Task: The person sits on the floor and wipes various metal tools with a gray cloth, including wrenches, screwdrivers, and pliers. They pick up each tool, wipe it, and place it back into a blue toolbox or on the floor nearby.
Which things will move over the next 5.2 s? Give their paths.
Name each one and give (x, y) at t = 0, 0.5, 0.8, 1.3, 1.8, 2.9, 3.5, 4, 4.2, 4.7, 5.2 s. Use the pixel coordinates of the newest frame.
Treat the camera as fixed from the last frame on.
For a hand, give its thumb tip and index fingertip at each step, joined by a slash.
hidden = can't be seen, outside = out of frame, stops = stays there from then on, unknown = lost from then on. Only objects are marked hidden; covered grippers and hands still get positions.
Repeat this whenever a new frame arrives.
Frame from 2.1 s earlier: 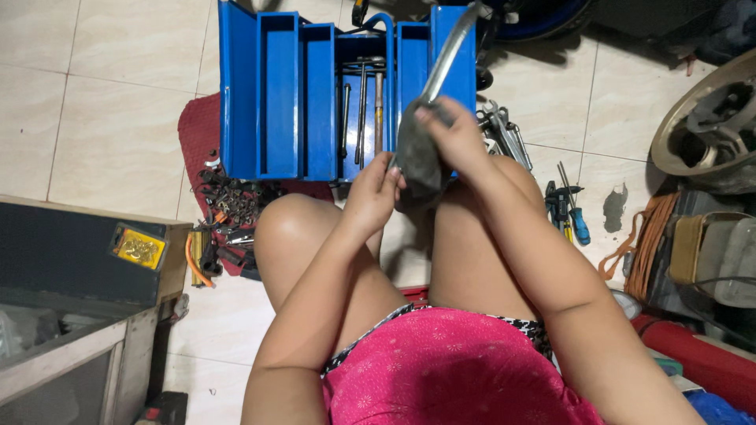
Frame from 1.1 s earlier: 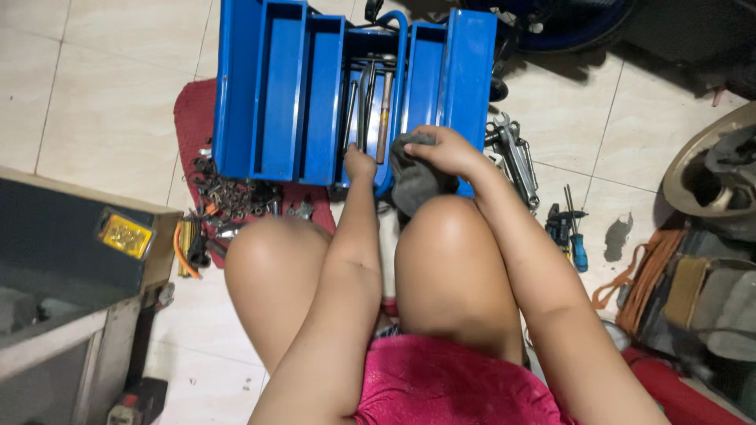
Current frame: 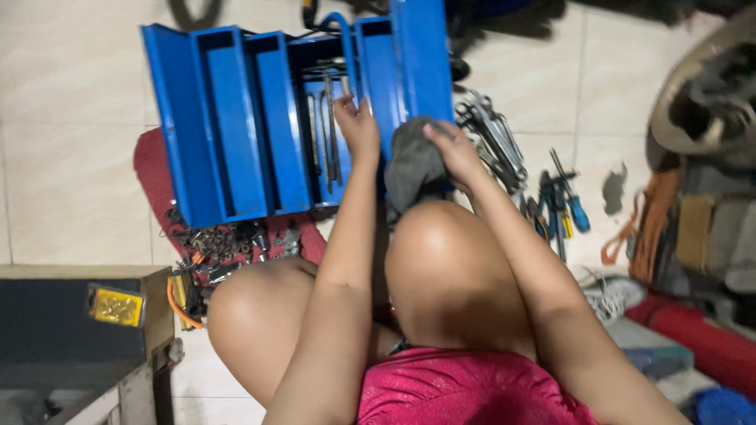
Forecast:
gray cloth: (413, 163) (477, 144) (467, 140) (453, 139) (438, 159) (402, 206) (372, 246) (371, 253) (376, 255) (373, 268) (405, 222)
large combination wrench: (497, 139) (497, 139) (497, 139) (495, 133) (509, 83) (287, 153) (287, 153) (284, 153) (266, 172) (343, 147) (306, 159)
left hand: (366, 99)/(349, 95) (481, 129)/(473, 124) (468, 121)/(461, 117) (452, 109)/(443, 112) (423, 135)/(435, 126) (281, 163)/(319, 172) (290, 189)/(332, 197) (279, 178)/(323, 190) (258, 183)/(305, 189) (334, 163)/(364, 190) (295, 164)/(333, 188)
right hand: (428, 129)/(421, 126) (516, 155)/(511, 158) (509, 168)/(513, 157) (504, 167)/(516, 156) (513, 157)/(515, 144) (425, 229)/(410, 201) (380, 274)/(373, 218) (376, 263)/(364, 240) (380, 248)/(372, 220) (370, 282)/(360, 252) (435, 211)/(412, 195)

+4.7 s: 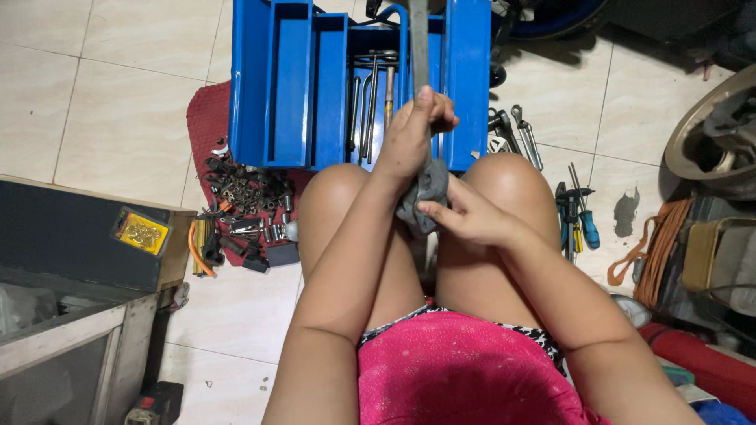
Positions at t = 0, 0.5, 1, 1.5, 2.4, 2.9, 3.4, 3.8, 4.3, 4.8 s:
gray cloth: (425, 195) (460, 157) (442, 169) (463, 139) (474, 113) (455, 133) (451, 133) (447, 137) (490, 108) (433, 152)
large combination wrench: (421, 83) (389, 89) (425, 102) (476, 97) (482, 125) (480, 113) (468, 103) (479, 122) (487, 132) (474, 115)
left hand: (418, 87)/(433, 119) (386, 83)/(410, 111) (424, 113)/(458, 126) (437, 141)/(427, 142) (440, 175)/(436, 180) (436, 176)/(429, 178) (422, 172)/(419, 180) (431, 181)/(426, 178) (432, 187)/(424, 189) (424, 181)/(419, 176)
right hand: (422, 205)/(414, 182) (489, 145)/(469, 135) (433, 196)/(433, 167) (454, 156)/(467, 126) (489, 112)/(499, 94) (475, 122)/(480, 110) (476, 133)/(458, 127) (465, 133)/(466, 118) (539, 82)/(523, 78) (440, 156)/(439, 140)

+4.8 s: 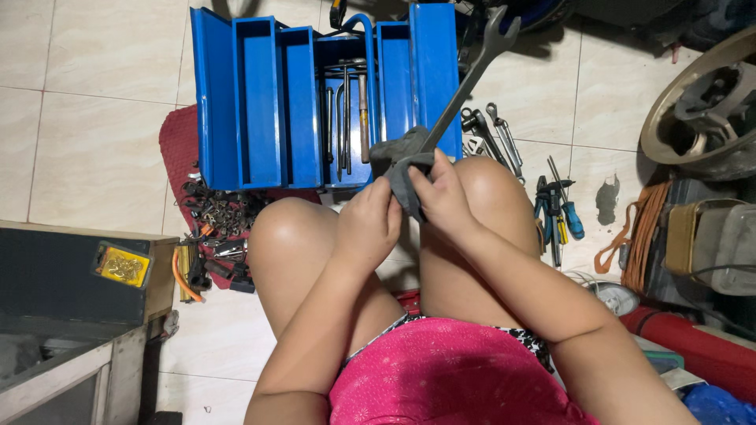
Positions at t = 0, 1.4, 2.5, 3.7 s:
gray cloth: (405, 165) (412, 146) (431, 138) (439, 158)
large combination wrench: (439, 128) (438, 131) (440, 143) (419, 165)
left hand: (396, 197)/(390, 192) (390, 190)/(393, 196) (391, 196)/(391, 199) (403, 184)/(405, 183)
right hand: (412, 168)/(409, 153) (434, 130)/(425, 126) (463, 111)/(455, 107) (450, 174)/(438, 121)

